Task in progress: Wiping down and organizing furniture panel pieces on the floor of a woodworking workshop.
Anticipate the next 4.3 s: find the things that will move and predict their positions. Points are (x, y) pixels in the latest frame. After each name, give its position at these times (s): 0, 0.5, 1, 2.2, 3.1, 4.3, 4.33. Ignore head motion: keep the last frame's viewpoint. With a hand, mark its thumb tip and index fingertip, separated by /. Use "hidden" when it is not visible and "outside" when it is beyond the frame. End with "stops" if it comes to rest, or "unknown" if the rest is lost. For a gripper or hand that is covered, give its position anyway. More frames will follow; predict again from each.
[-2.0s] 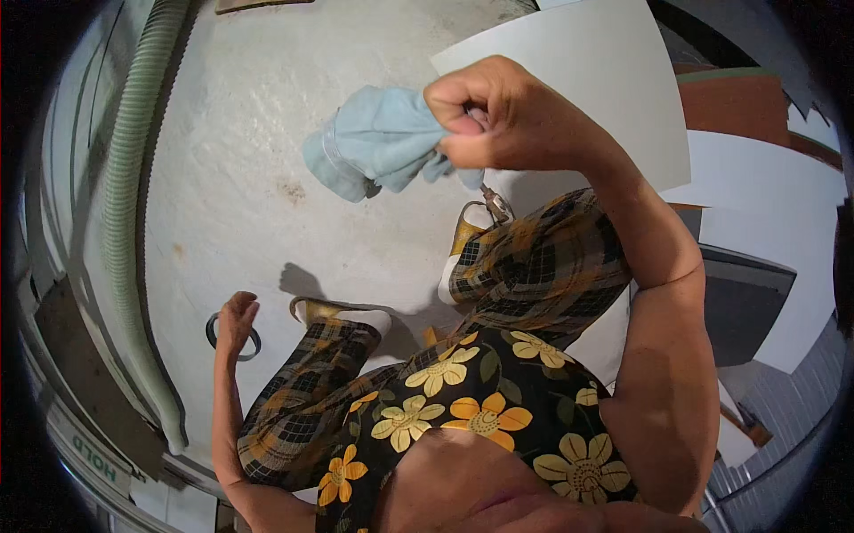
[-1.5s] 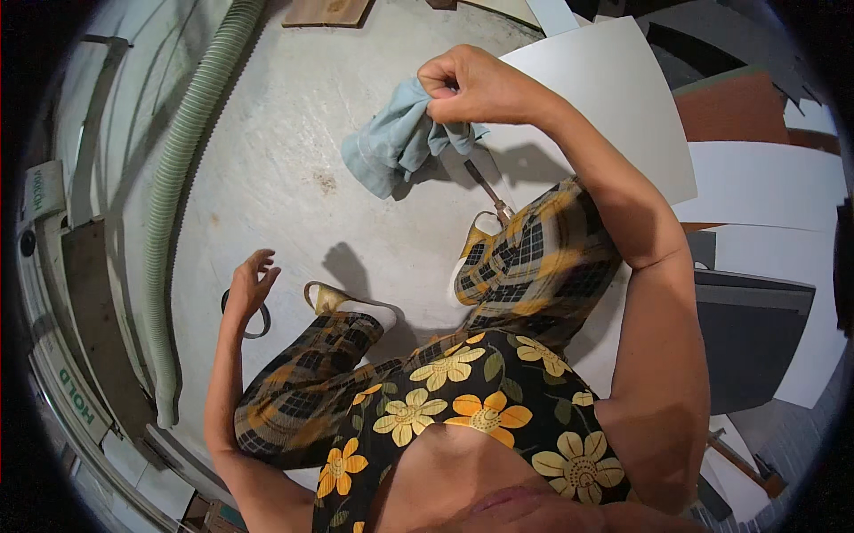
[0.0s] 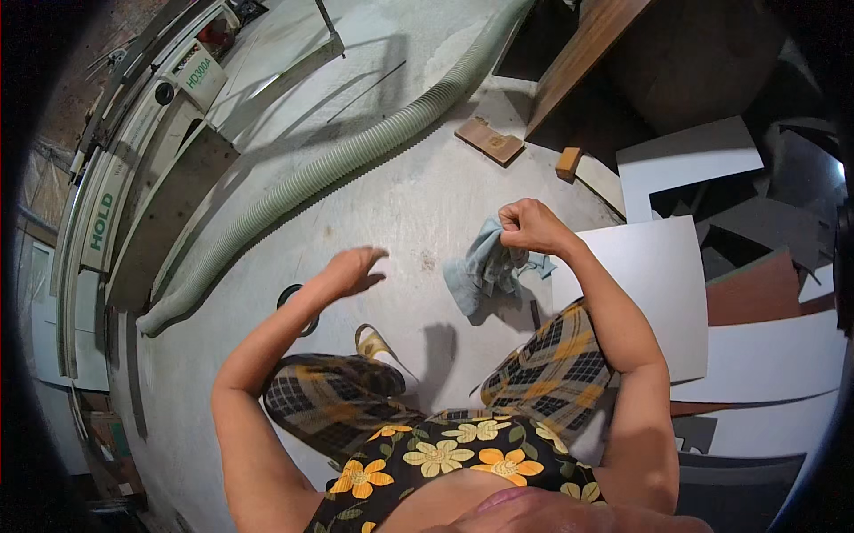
light blue cloth rag: (488, 270) (506, 310) (506, 278) (464, 250) (441, 239) (440, 208) (451, 210)
pale grey-beige furniture panel: (634, 296) (634, 296) (634, 296) (621, 306) (623, 295) (520, 270) (531, 268)
left hand: (380, 279)/(383, 255) (468, 296)/(475, 230) (466, 270)/(476, 259) (427, 224)/(439, 212) (393, 216)/(409, 202) (460, 221)/(450, 200) (468, 224)/(453, 204)
right hand: (509, 237)/(522, 233) (517, 262)/(538, 255) (577, 244)/(580, 236) (691, 284)/(704, 292) (689, 263)/(695, 266) (551, 244)/(576, 226) (554, 242)/(579, 225)

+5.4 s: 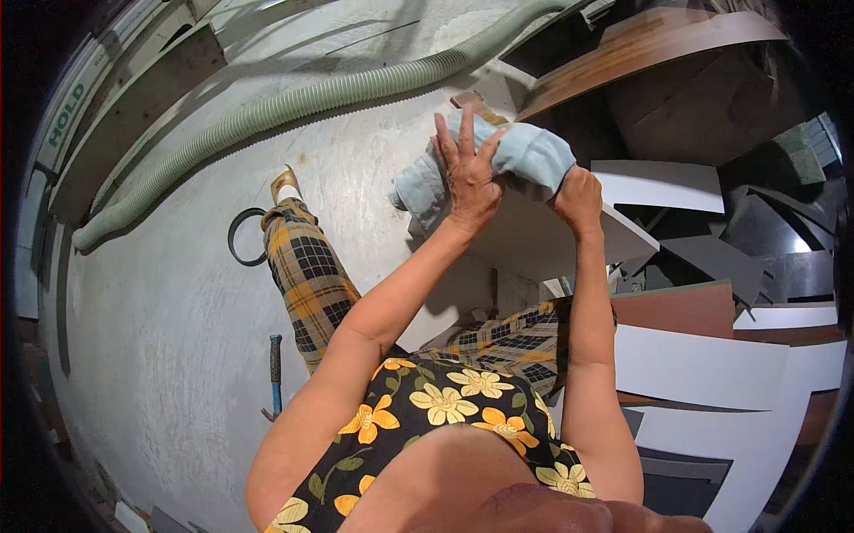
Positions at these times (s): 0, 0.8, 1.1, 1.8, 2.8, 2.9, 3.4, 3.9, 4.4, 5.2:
light blue cloth rag: (496, 157) (522, 184) (530, 174) (569, 207) (626, 212) (617, 184) (491, 113) (524, 143) (469, 101) (446, 125)
pale grey-beige furniture panel: (531, 229) (532, 222) (537, 215) (539, 207) (519, 192) (506, 178) (406, 153) (411, 136) (388, 140) (391, 138)
left hand: (496, 157)/(479, 134) (529, 163)/(532, 143) (489, 129)/(490, 123) (507, 121)/(505, 94) (464, 134)/(438, 115) (437, 130)/(411, 111) (343, 102)/(331, 87) (356, 58)/(342, 52) (340, 45)/(309, 39) (395, 71)/(329, 47)
right hand: (546, 187)/(565, 183) (561, 162)/(555, 150) (586, 162)/(582, 129) (590, 210)/(605, 171) (626, 202)/(630, 191) (610, 174)/(616, 163) (478, 122)/(496, 97) (519, 125)/(530, 117) (456, 116)/(480, 97) (451, 145)/(462, 128)

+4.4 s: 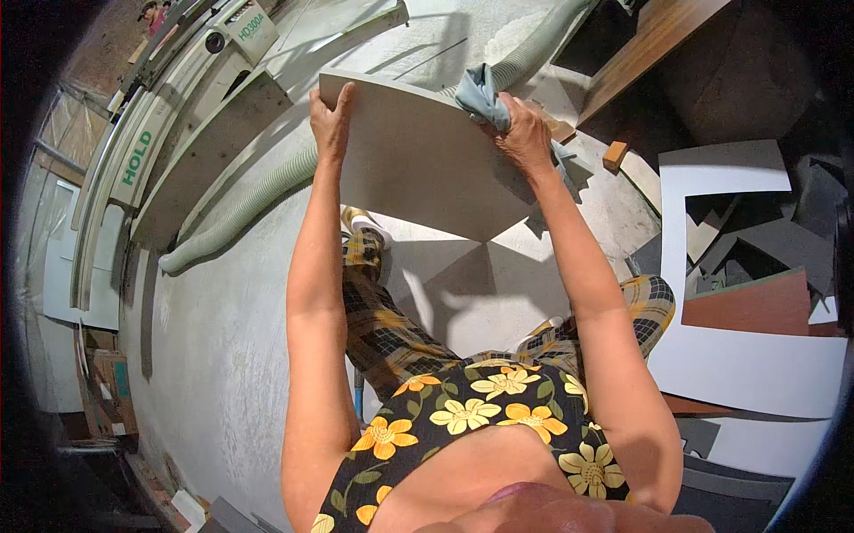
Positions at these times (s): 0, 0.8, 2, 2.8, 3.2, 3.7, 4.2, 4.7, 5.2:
light blue cloth rag: (488, 107) (467, 136) (418, 210) (440, 231) (444, 229) (443, 212) (367, 170) (430, 184) (432, 204)
pale grey-beige furniture panel: (420, 160) (423, 157) (384, 170) (393, 217) (396, 211) (394, 222) (415, 225) (415, 229) (407, 220)
left hand: (353, 86)/(332, 85) (416, 94)/(352, 87) (369, 142)/(354, 132) (353, 180)/(349, 162) (365, 165)/(360, 151) (358, 177)/(352, 158) (361, 169)/(362, 157) (377, 198)/(363, 188) (377, 169)/(366, 161)
right hand: (479, 125)/(498, 100) (477, 154)/(482, 135) (444, 237)/(434, 198) (423, 234)/(435, 217) (437, 215)/(443, 208) (442, 233)/(451, 216) (396, 206)/(391, 179) (426, 181)/(431, 172) (447, 232)/(449, 212)

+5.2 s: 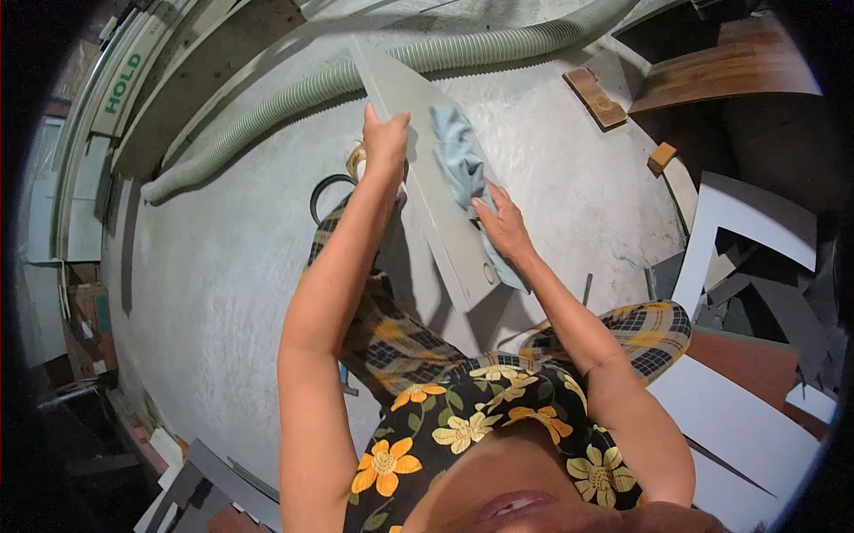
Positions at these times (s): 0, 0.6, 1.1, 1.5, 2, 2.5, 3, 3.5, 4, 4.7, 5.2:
light blue cloth rag: (463, 167) (521, 211) (608, 184) (628, 209) (673, 205) (662, 199) (542, 172) (497, 103) (529, 186) (514, 222) (474, 213)
pale grey-beige furniture panel: (430, 180) (467, 139) (488, 153) (476, 156) (505, 147) (528, 143) (496, 151) (480, 197) (477, 183) (464, 178) (488, 191)
left hand: (406, 113)/(393, 100) (449, 86)/(422, 71) (398, 37)/(364, 56) (382, 36)/(384, 38) (443, 41)/(424, 33) (534, 18)/(503, 7) (498, 12)/(471, 3) (430, 54)/(416, 37) (418, 52)/(407, 42) (414, 42)/(408, 32) (413, 40)/(403, 33)
right hand: (474, 204)/(480, 179) (522, 265)/(547, 217) (612, 229)/(614, 205) (628, 251)/(634, 230) (671, 217)/(684, 199) (671, 193)/(685, 195) (522, 185)/(540, 174) (461, 153)/(485, 105) (520, 183)/(534, 180) (498, 276)/(515, 252) (459, 285)/(474, 223)

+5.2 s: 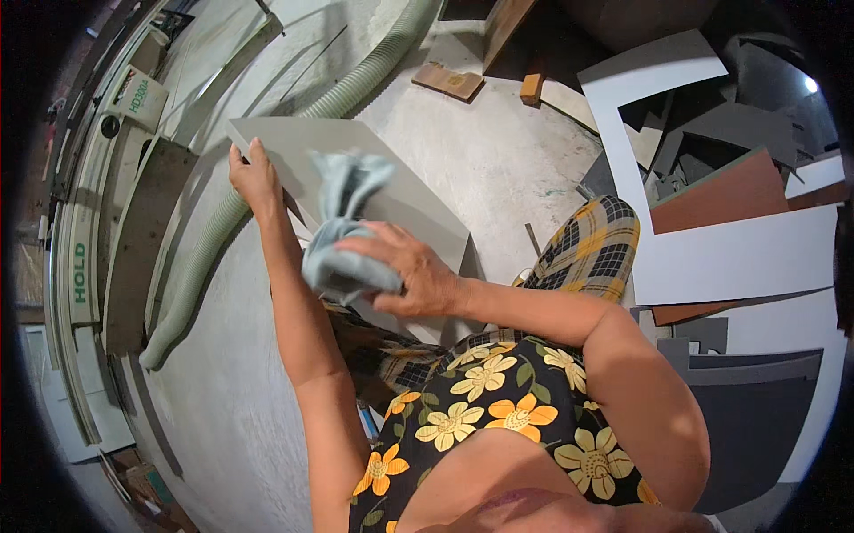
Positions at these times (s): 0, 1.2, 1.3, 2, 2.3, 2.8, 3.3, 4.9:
light blue cloth rag: (347, 233) (336, 179) (340, 178) (440, 199) (473, 225) (429, 167) (269, 246) (328, 347)
pale grey-beige furniture panel: (380, 213) (326, 186) (327, 180) (359, 209) (371, 215) (305, 202) (219, 341) (307, 360)
left hand: (255, 138)/(248, 137) (288, 144)/(258, 157) (304, 143)/(271, 155) (339, 187)/(343, 191) (336, 196)/(336, 202) (266, 225)/(274, 218) (217, 371)/(223, 363) (373, 393)/(372, 389)
right hand: (374, 295)/(350, 241) (372, 213)/(355, 157) (377, 210)/(363, 156) (442, 182)/(436, 181) (472, 211)/(460, 217) (419, 152)/(411, 154) (261, 243)/(260, 242) (348, 344)/(338, 334)

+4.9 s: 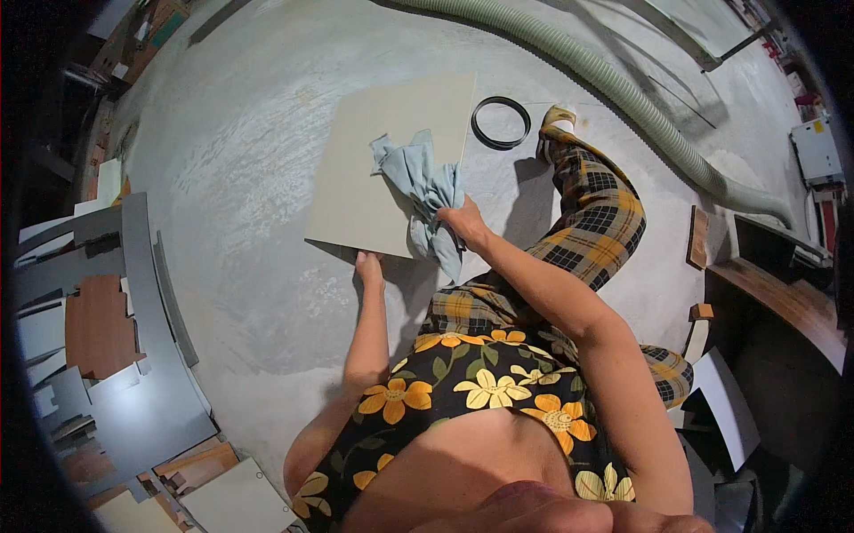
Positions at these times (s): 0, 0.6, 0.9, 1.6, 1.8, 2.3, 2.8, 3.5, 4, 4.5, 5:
light blue cloth rag: (424, 191) (422, 191) (423, 189) (426, 187) (423, 193) (427, 205) (450, 181) (443, 187) (424, 175) (404, 144) (346, 164)
pale grey-beige furniture panel: (387, 167) (385, 168) (388, 162) (387, 166) (386, 166) (366, 188) (352, 187) (347, 182) (363, 181) stops
claw hammer with blue and black handle: hidden (366, 265) (402, 286) (401, 306) (401, 306) (401, 306) (401, 306) (401, 306) (401, 306) hidden hidden
left hand: (365, 248)/(369, 245) (386, 251)/(375, 238) (395, 293)/(390, 280) (382, 244)/(399, 239) (387, 242)/(400, 233) (349, 259)/(355, 255) (331, 248)/(340, 248) (333, 244)/(324, 260) (398, 165)/(414, 167) (378, 133)/(383, 129) (340, 141)/(331, 140)
right hand: (440, 214)/(441, 198) (441, 212)/(445, 197) (440, 211)/(445, 197) (441, 209)/(445, 199) (437, 214)/(440, 206) (436, 198)/(434, 192) (457, 174)/(457, 167) (449, 177)/(448, 169) (412, 180)/(432, 155) (512, 148)/(526, 118) (709, 235)/(695, 210)

